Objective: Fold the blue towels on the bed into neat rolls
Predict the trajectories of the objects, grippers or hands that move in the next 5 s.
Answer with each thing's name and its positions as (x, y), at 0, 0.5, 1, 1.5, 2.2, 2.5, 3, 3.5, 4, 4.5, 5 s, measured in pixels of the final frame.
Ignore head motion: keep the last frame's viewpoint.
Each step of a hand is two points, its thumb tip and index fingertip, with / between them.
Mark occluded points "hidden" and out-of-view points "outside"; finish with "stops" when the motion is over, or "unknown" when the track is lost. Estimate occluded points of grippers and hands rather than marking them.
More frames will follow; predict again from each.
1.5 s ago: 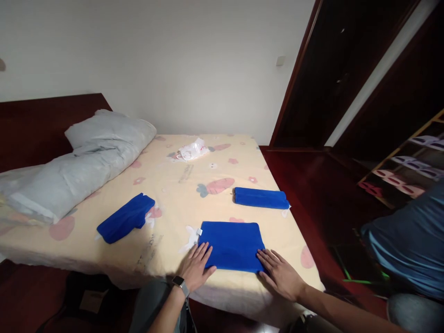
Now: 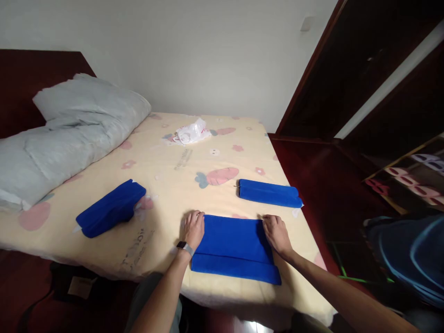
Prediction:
blue towel: (235, 247) (233, 248) (234, 250) (234, 243) (234, 240) (232, 238) (233, 237) (232, 236) (232, 230) (232, 226) (232, 224)
left hand: (203, 219)/(207, 215) (222, 286)/(230, 265) (199, 273)/(209, 257) (197, 255)/(200, 247) (199, 243)/(196, 237) (198, 241)/(196, 234) (222, 257)/(228, 240) (205, 251)/(219, 236) (201, 233)/(205, 228) (201, 225)/(204, 212) (221, 237)/(227, 223)
right hand: (263, 221)/(262, 218) (266, 292)/(254, 267) (271, 281)/(260, 265) (274, 264)/(269, 260) (266, 250)/(266, 248) (267, 247)/(268, 241) (254, 265)/(244, 246) (264, 256)/(251, 240) (261, 240)/(256, 233) (261, 228)/(261, 222) (250, 240)/(242, 224)

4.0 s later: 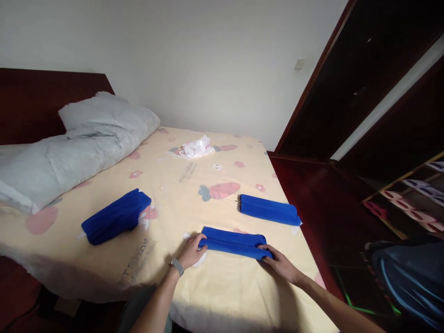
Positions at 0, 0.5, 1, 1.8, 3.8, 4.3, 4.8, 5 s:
blue towel: (234, 243) (235, 240) (235, 237) (235, 230) (274, 206) stops
blue towel: (117, 216) (117, 216) (117, 216) (117, 216) (117, 217) (129, 282) outside hidden
left hand: (204, 246)/(208, 240) (204, 237)/(207, 224) (223, 251)/(230, 237) (209, 231)/(209, 227) (101, 242)/(102, 234) (152, 279)/(159, 264) unknown
right hand: (263, 255)/(258, 249) (262, 243)/(262, 238) (252, 255)/(244, 238) (261, 233)/(260, 235) unknown

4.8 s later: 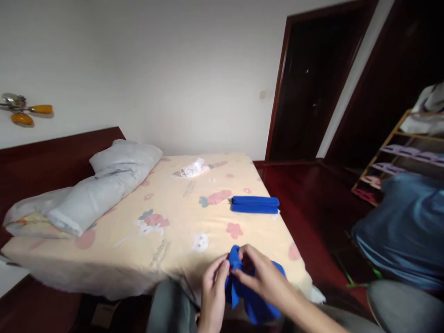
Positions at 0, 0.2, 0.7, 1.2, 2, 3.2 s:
blue towel: (255, 287) (231, 297) (258, 295) (244, 291) (227, 254) (229, 209)
right hand: (236, 272)/(239, 268) (241, 266)/(246, 268) (246, 244)/(248, 249) (241, 256)/(242, 255) (279, 254)/(284, 251) (301, 200)/(304, 201)

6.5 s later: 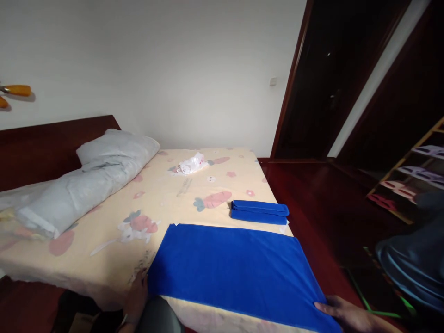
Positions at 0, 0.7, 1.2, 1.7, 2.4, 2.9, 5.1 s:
blue towel: hidden hidden (230, 270) (199, 262) (186, 260) (171, 270) (233, 268)

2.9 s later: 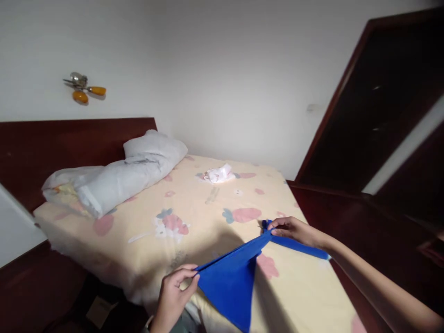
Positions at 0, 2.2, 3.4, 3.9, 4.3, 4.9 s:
blue towel: (232, 276) (268, 292) (272, 286) (269, 289) (270, 289) (269, 284)
left hand: (198, 277)/(198, 278) (238, 232)/(241, 231) (233, 322)/(241, 304) (234, 286)/(232, 278) (233, 296)/(232, 283) (234, 308)/(235, 302)
right hand: (273, 233)/(268, 234) (293, 248)/(296, 251) unknown

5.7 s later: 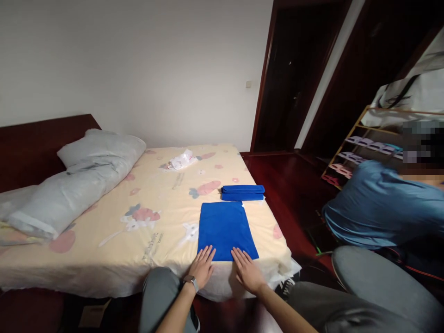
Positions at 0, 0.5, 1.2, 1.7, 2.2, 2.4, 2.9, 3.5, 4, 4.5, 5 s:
left hand: (212, 267)/(217, 250) (204, 265)/(208, 254) (200, 263)/(207, 253) (201, 251)/(201, 250) (200, 249)/(200, 249) (201, 250)/(200, 249) (203, 248)/(202, 247) (202, 248)/(201, 241) (222, 260)/(224, 245) (215, 260)/(214, 244) (205, 257)/(208, 247)
right hand: (240, 275)/(229, 252) (252, 261)/(243, 249) (257, 257)/(252, 251) (256, 246)/(254, 246) (257, 247)/(256, 247) (254, 247)/(255, 249) (254, 246)/(257, 249) (254, 246)/(256, 247) (232, 255)/(229, 245) (244, 257)/(242, 243) (255, 254)/(246, 244)

